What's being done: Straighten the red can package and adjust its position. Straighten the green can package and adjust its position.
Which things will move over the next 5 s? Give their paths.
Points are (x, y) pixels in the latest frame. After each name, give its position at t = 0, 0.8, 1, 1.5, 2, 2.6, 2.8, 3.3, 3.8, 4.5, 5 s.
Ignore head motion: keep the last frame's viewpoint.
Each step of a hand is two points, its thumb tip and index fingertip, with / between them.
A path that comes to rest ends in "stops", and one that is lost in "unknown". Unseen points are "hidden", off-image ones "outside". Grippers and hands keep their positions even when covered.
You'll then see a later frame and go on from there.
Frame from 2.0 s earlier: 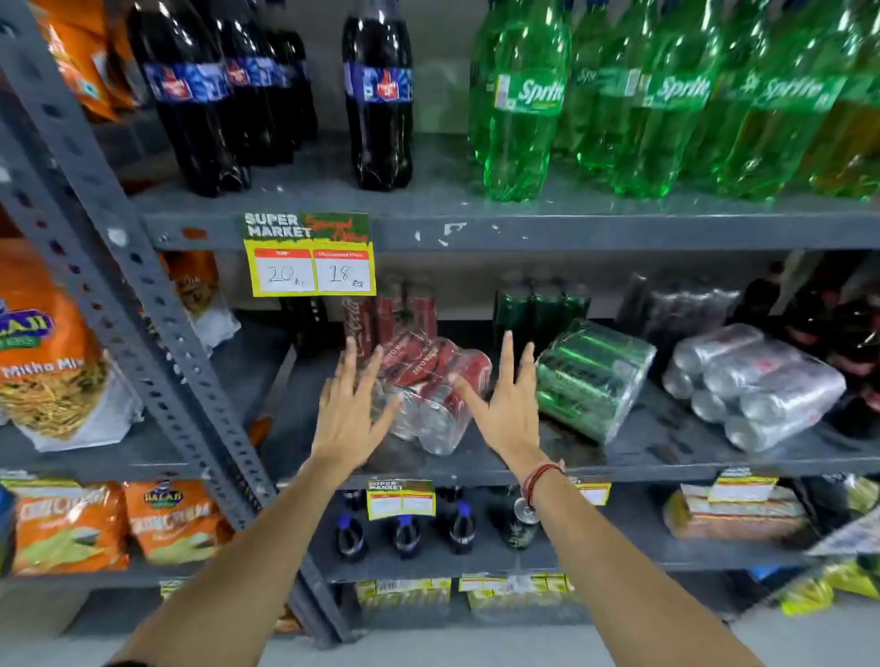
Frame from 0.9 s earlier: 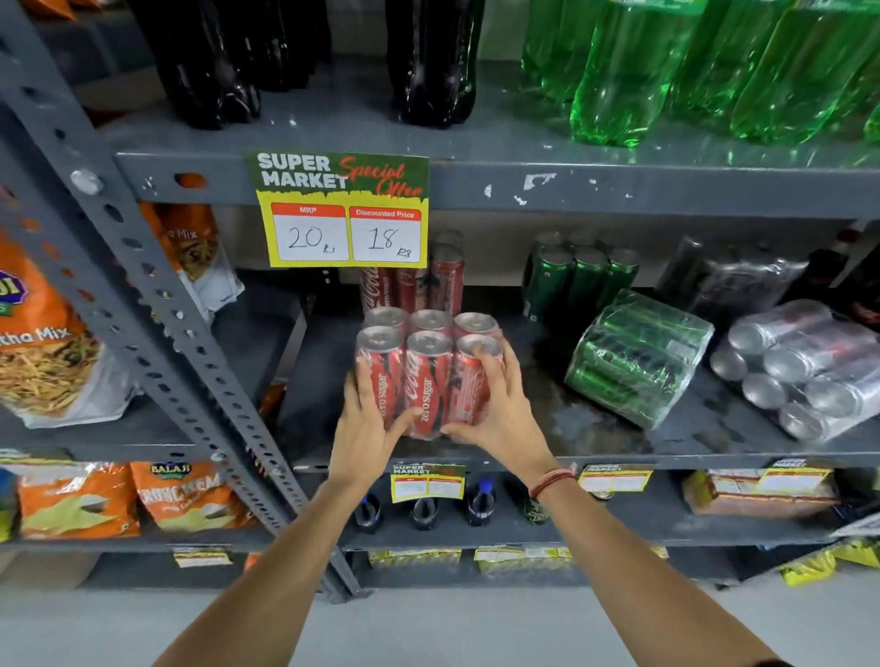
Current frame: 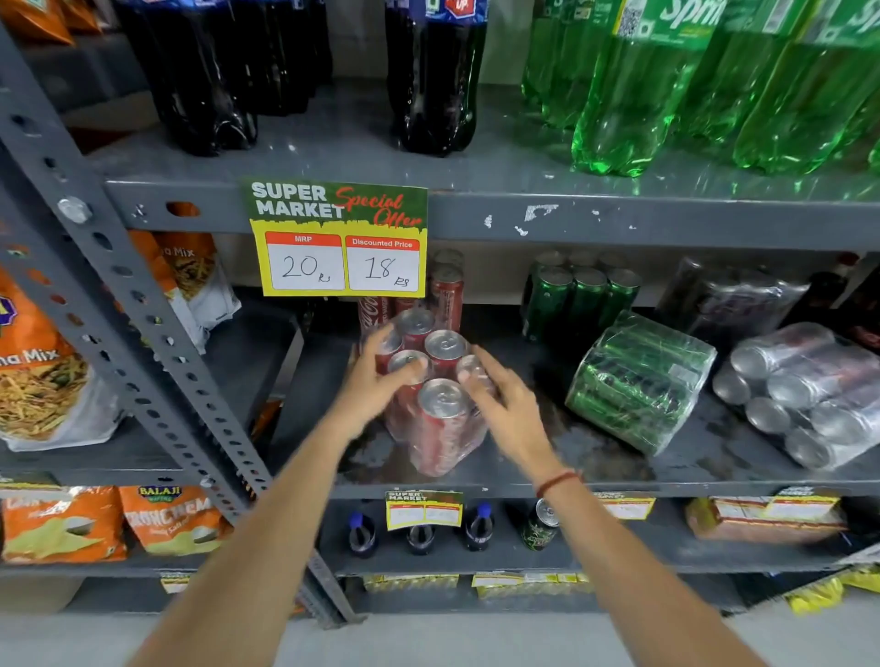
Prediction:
red Coca-Cola can six-pack: (432, 396) (405, 382) stops
green can six-pack: (639, 382) (639, 382) (639, 382) (639, 382) (639, 382) (633, 378) (628, 377) (646, 364) (645, 387) (637, 391) (628, 385)
left hand: (429, 362)/(396, 323) (454, 406)/(375, 361) (418, 411)/(379, 338) (378, 416)/(377, 331) (462, 390)/(433, 303) (704, 384)/(584, 360) (690, 388)/(579, 358) (660, 416)/(614, 321) (642, 447)/(597, 374) (665, 357)/(612, 322) (659, 376)/(601, 351)
right hand: (466, 373)/(472, 347) (414, 355)/(423, 316) (418, 356)/(449, 321) (417, 366)/(462, 337) (560, 347)/(586, 319) (671, 356)/(671, 325) (670, 360)/(673, 329) (679, 394)/(716, 364) (682, 429)/(722, 417) (711, 373)/(695, 357) (689, 335)/(688, 319)

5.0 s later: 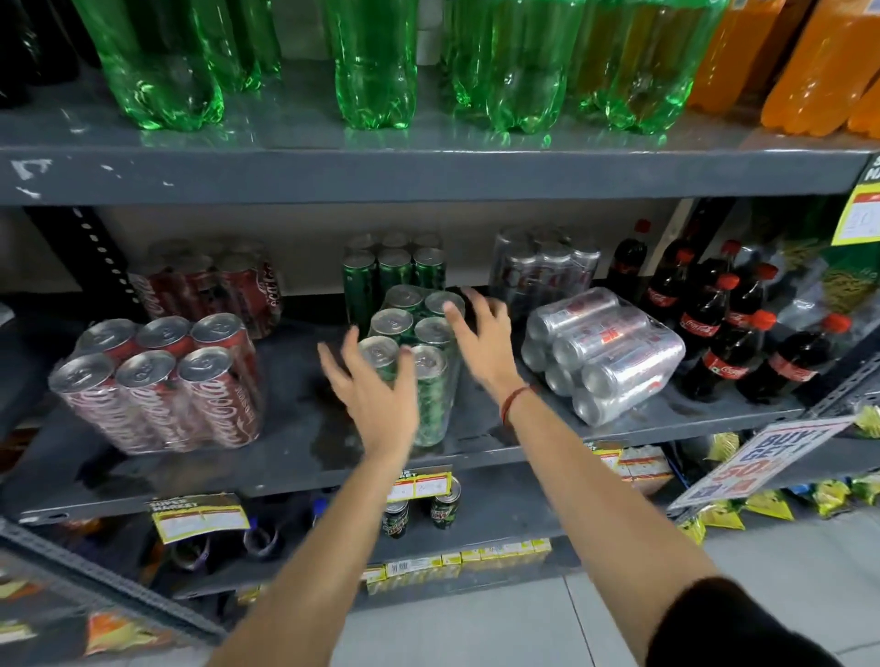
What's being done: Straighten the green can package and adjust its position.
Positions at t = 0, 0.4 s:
left hand: (407, 348)/(357, 329) (437, 373)/(376, 329)
right hand: (445, 306)/(460, 291) (430, 322)/(441, 302)

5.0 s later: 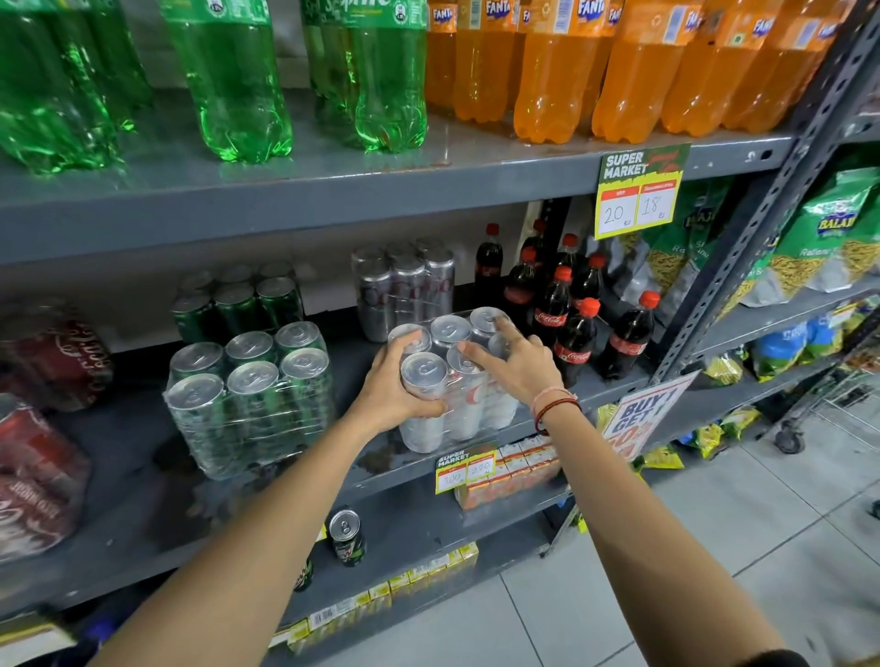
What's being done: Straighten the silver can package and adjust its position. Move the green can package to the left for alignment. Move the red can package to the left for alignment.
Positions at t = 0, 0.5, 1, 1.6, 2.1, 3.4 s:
red Coca-Cola can six-pack: (36, 476) (36, 476) (36, 476) (36, 476) (36, 476) outside
green can six-pack: (252, 399) (252, 399) (254, 403) (241, 438) (239, 449) (184, 468)
left hand: (444, 406)/(421, 333) (383, 360)/(338, 299) (250, 402)/(198, 352) (228, 472)/(175, 380) (226, 484)/(171, 391) outside
right hand: (465, 345)/(497, 317) (428, 310)/(476, 282) (245, 364)/(293, 328) (238, 397)/(289, 350) (237, 405)/(290, 355) outside

